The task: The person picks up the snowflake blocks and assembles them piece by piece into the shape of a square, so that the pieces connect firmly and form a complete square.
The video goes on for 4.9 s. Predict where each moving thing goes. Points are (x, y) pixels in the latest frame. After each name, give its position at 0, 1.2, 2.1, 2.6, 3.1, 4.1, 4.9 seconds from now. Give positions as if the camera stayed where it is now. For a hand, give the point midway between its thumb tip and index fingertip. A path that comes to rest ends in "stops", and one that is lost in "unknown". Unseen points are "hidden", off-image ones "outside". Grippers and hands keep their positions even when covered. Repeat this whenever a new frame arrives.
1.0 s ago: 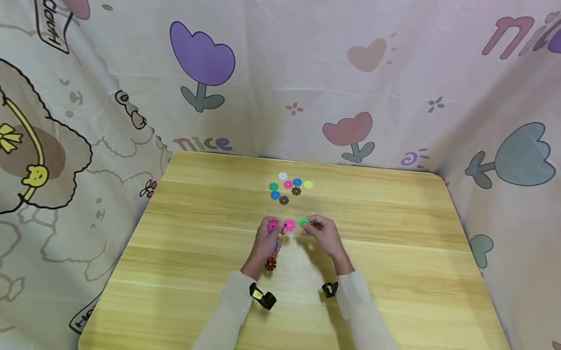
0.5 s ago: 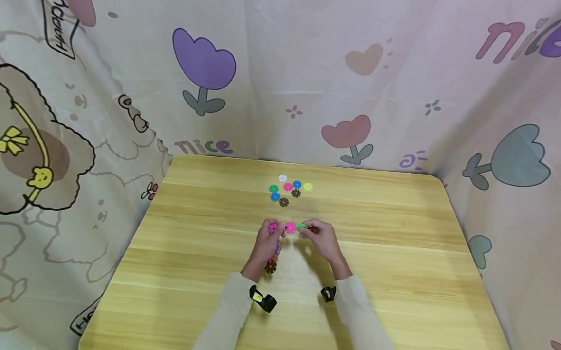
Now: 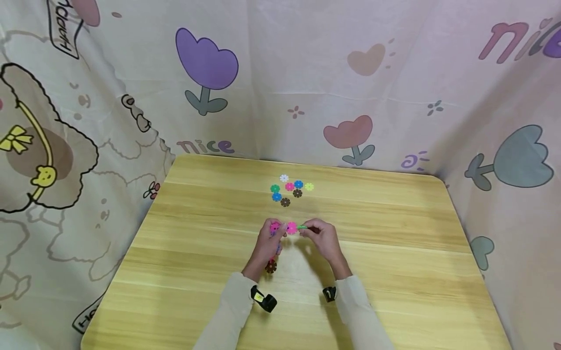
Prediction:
light green snowflake block: (302, 227) (291, 227) (289, 225) (290, 223) (292, 225) (294, 225) (295, 215)
brown snowflake block: (297, 193) (297, 193) (300, 195) (308, 211) (304, 220) (302, 224) (301, 212)
left hand: (279, 225) (269, 227) (267, 225) (268, 224) (269, 223) (273, 224) (273, 220)
right hand: (295, 232) (296, 200) (297, 196) (304, 211) (300, 221) (297, 224) (280, 247)

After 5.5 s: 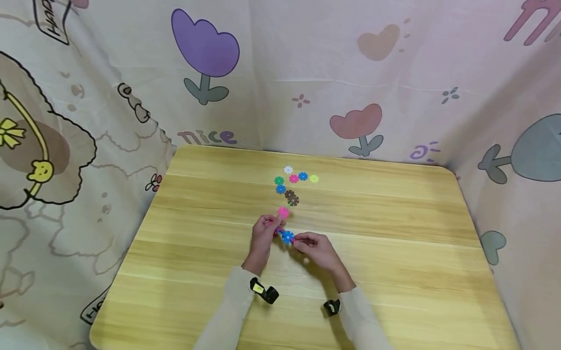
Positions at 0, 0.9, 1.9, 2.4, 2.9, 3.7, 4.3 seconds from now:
multicolored snowflake block assembly: (284, 226) (285, 240) (272, 242) (274, 243) (279, 247) (282, 250) (283, 252)
brown snowflake block: (293, 200) (280, 212) (267, 214) (268, 215) (275, 220) (277, 221) (279, 223)
brown snowflake block: (289, 193) (289, 193) (289, 193) (293, 192) (309, 210) (289, 225) (286, 226)
right hand: (287, 245) (296, 248) (288, 201) (285, 199) (304, 211) (284, 227) (280, 228)

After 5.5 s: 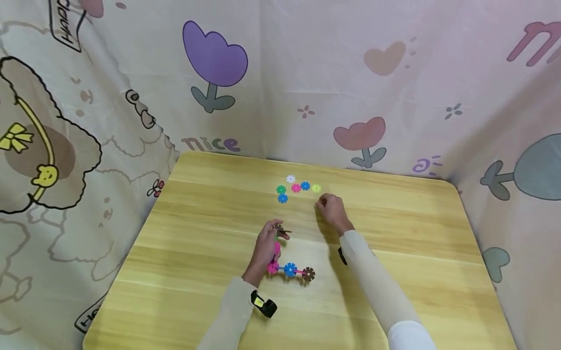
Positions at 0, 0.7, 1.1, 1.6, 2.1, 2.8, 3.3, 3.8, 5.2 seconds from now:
yellow snowflake block: (316, 188) (315, 187) (320, 193) (318, 215) (303, 227) (300, 229) (298, 231) (298, 230) (287, 231)
left hand: (272, 225) (276, 229) (277, 229) (278, 223) (280, 225) (282, 227) (284, 227) (281, 226) (271, 228)
right hand: (312, 203) (312, 188) (319, 193) (314, 214) (300, 226) (297, 230) (295, 231) (303, 222) (305, 189)

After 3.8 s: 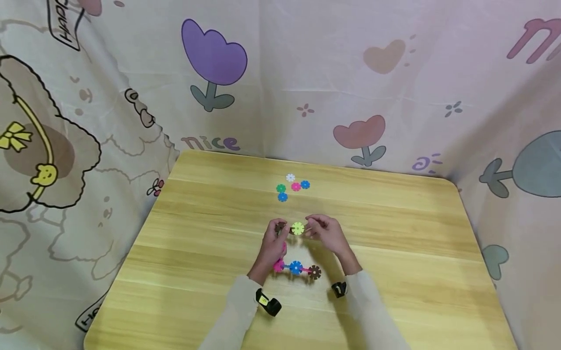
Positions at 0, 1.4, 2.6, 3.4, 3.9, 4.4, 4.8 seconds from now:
brown snowflake block: (280, 227) (270, 228) (278, 230) (278, 232) (279, 232) (272, 229) (268, 230)
brown snowflake block: (290, 229) (279, 230) (287, 232) hidden hidden (280, 231) (277, 232)
yellow snowflake block: (298, 228) (287, 229) (295, 232) (296, 236) (295, 235) (288, 232) (285, 233)
blue snowflake block: (305, 185) (309, 187) (310, 232) (306, 236) (305, 235) (298, 233) (295, 233)
right hand: (303, 221) (304, 188) (303, 235) (299, 240) (297, 239) (305, 221) (294, 196)

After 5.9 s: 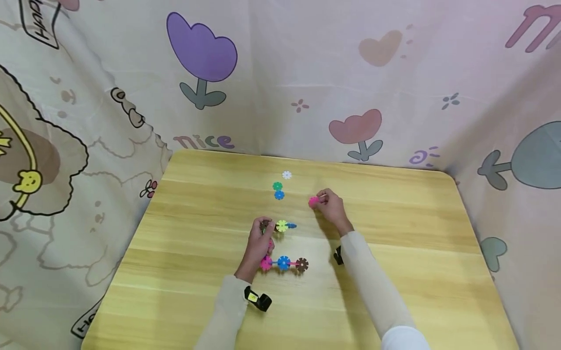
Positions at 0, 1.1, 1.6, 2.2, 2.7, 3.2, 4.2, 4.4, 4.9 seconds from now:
multicolored snowflake block assembly: (277, 247) (282, 251) (283, 250) (285, 249) (284, 242) (292, 240) (300, 246) stops
brown snowflake block: (265, 225) (270, 227) (272, 228) (272, 227) (268, 222) (271, 226) (280, 249) (282, 254) (281, 258)
yellow snowflake block: (281, 227) (287, 227) (289, 228) (290, 227) (285, 220) (289, 217) (287, 230) (284, 233) (286, 238)
blue snowflake block: (292, 226) (298, 226) (299, 227) (299, 227) (294, 218) (297, 212) (290, 221) (284, 224) hidden
pink snowflake block: (314, 201) (309, 227) (308, 228) (308, 228) (304, 218) (305, 210) (292, 214) (285, 217) (284, 218)
left hand: (266, 223) (272, 224) (274, 225) (274, 225) (268, 219) (273, 221) (283, 228) (285, 230) (283, 225)
right hand: (310, 201) (304, 227) (303, 228) (302, 227) (300, 242) (305, 244) (311, 233) stops

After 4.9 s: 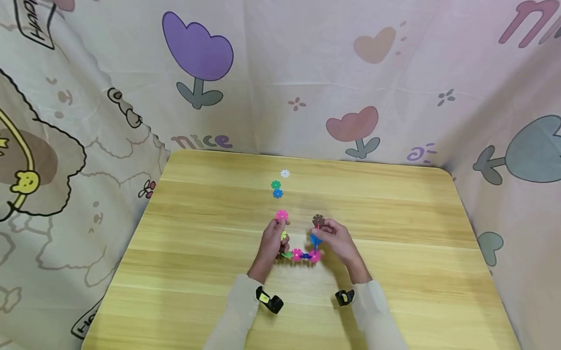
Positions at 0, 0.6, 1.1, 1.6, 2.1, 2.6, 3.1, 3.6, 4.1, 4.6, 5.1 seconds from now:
multicolored snowflake block assembly: (299, 245) (288, 247) (280, 248) (273, 249) (278, 249) (290, 249) (296, 250) (295, 251) (294, 251) (293, 250) (284, 254)
light green snowflake block: (288, 256) (278, 256) (269, 258) (262, 260) (267, 259) (279, 259) (285, 259) (284, 259) (283, 260) (282, 260) (272, 264)
brown snowflake block: (280, 256) hidden hidden hidden hidden hidden hidden hidden hidden hidden (264, 263)
yellow snowflake block: (284, 235) (273, 237) (266, 238) (259, 240) (264, 239) (276, 236) (283, 236) (282, 236) (281, 238) (279, 238) (269, 243)
pink snowflake block: (282, 216) (270, 219) (262, 221) (256, 221) (259, 222) (274, 218) (283, 217) (282, 218) (282, 219) (280, 219) (267, 224)
blue snowflake block: (278, 193) (278, 193) (278, 193) (275, 193) (286, 194) (310, 201) (298, 214) (292, 218) (290, 220) (289, 221) (277, 226)
left hand: (281, 223) (270, 226) (262, 228) (256, 231) (260, 230) (275, 226) (278, 224) (277, 224) (277, 226) (276, 225) (266, 226)
right hand: (309, 231) (309, 210) (285, 199) (271, 199) (282, 197) (305, 204) (293, 218) (286, 222) (284, 223) (281, 224) (292, 200)

